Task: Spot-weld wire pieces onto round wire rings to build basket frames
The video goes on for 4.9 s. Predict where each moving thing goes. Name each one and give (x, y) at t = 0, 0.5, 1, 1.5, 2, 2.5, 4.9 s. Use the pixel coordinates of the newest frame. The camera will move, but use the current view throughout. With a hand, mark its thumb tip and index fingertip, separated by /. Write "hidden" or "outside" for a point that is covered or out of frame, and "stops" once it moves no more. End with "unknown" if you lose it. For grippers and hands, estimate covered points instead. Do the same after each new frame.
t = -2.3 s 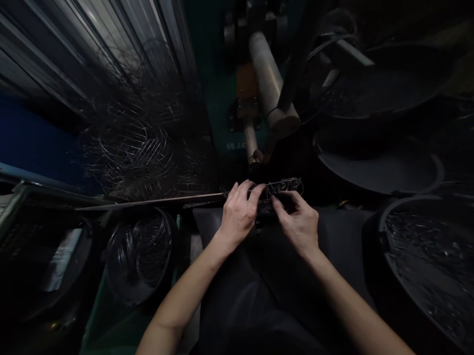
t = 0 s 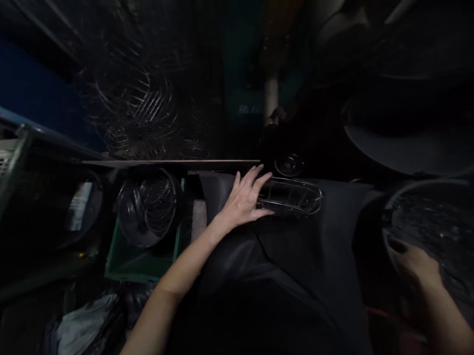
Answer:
round wire basket frame: (285, 195) (267, 179) (272, 171) (269, 165) (273, 155) (276, 149) hidden
short wire piece: hidden hidden hidden (279, 163) (278, 157) (282, 150) hidden
left hand: (273, 209)/(272, 174) (242, 190)/(255, 164) (249, 179)/(265, 155) (251, 171)/(269, 153) (249, 166)/(269, 146) (255, 159)/(273, 139) unknown
right hand: (383, 253)/(390, 253) (401, 228)/(410, 248) unknown

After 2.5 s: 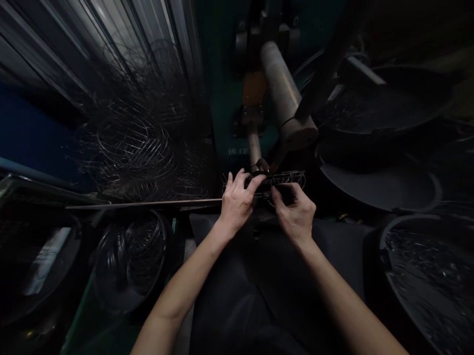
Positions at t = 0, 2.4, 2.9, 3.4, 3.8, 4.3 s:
round wire basket frame: (266, 184) hidden (241, 205) (261, 204) (263, 200) (264, 189)
short wire piece: hidden hidden (318, 259) (290, 227) (267, 200) (267, 189)

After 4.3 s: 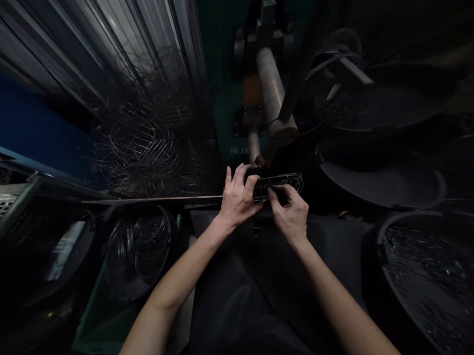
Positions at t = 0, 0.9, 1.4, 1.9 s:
round wire basket frame: (267, 187) (262, 179) (262, 195) (229, 249)
left hand: (258, 198)/(259, 179) (256, 191)/(255, 175) (253, 201)/(251, 189) (183, 266)/(196, 273)

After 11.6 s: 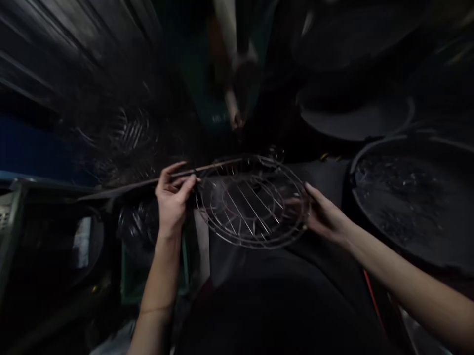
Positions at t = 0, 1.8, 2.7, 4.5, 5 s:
round wire basket frame: (252, 201) (233, 197) (217, 154) (214, 140) (215, 138)
left hand: (200, 180)/(190, 172) (171, 199)/(163, 193) (173, 141)/(156, 123) unknown
right hand: (301, 187)/(285, 196) (266, 184)/(266, 180) (245, 149)/(246, 151) (245, 136)/(245, 138) (248, 135)/(254, 133)

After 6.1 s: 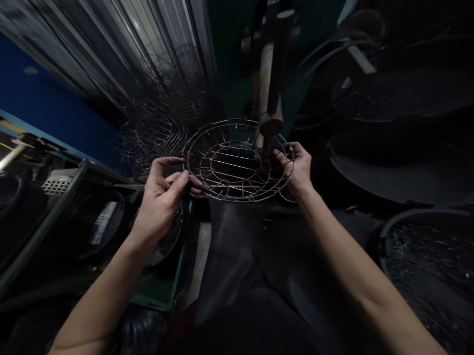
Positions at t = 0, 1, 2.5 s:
round wire basket frame: (238, 161) (236, 159) (260, 216)
left hand: (192, 172)/(182, 163) (198, 169)/(185, 158) (272, 122)/(272, 112)
right hand: (272, 151)/(281, 151) (288, 160)/(288, 151) (264, 169)/(263, 163)

